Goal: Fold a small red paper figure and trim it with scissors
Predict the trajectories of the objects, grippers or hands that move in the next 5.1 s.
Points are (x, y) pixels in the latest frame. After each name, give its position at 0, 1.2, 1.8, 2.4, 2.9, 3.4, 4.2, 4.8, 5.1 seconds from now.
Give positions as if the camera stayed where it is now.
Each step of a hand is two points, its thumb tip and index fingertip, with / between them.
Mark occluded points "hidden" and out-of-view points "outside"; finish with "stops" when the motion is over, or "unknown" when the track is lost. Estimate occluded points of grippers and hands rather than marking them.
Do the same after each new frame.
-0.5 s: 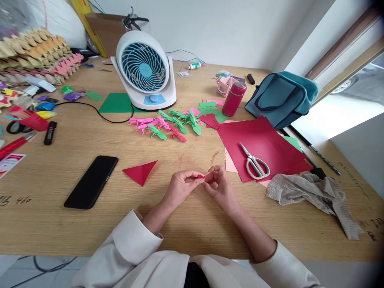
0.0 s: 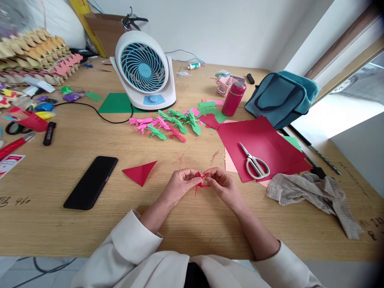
left hand: (205, 179)/(202, 179) (206, 182)/(203, 184) (204, 181)/(204, 182) (205, 184)/(205, 185) stops
right hand: (207, 178)/(205, 176) (207, 181)/(204, 184) (210, 176)/(206, 183) (207, 180)/(208, 187) (207, 181)/(208, 187) (206, 184)/(207, 186) (207, 186)/(207, 189) (207, 184)/(209, 190) (206, 183)/(209, 188)

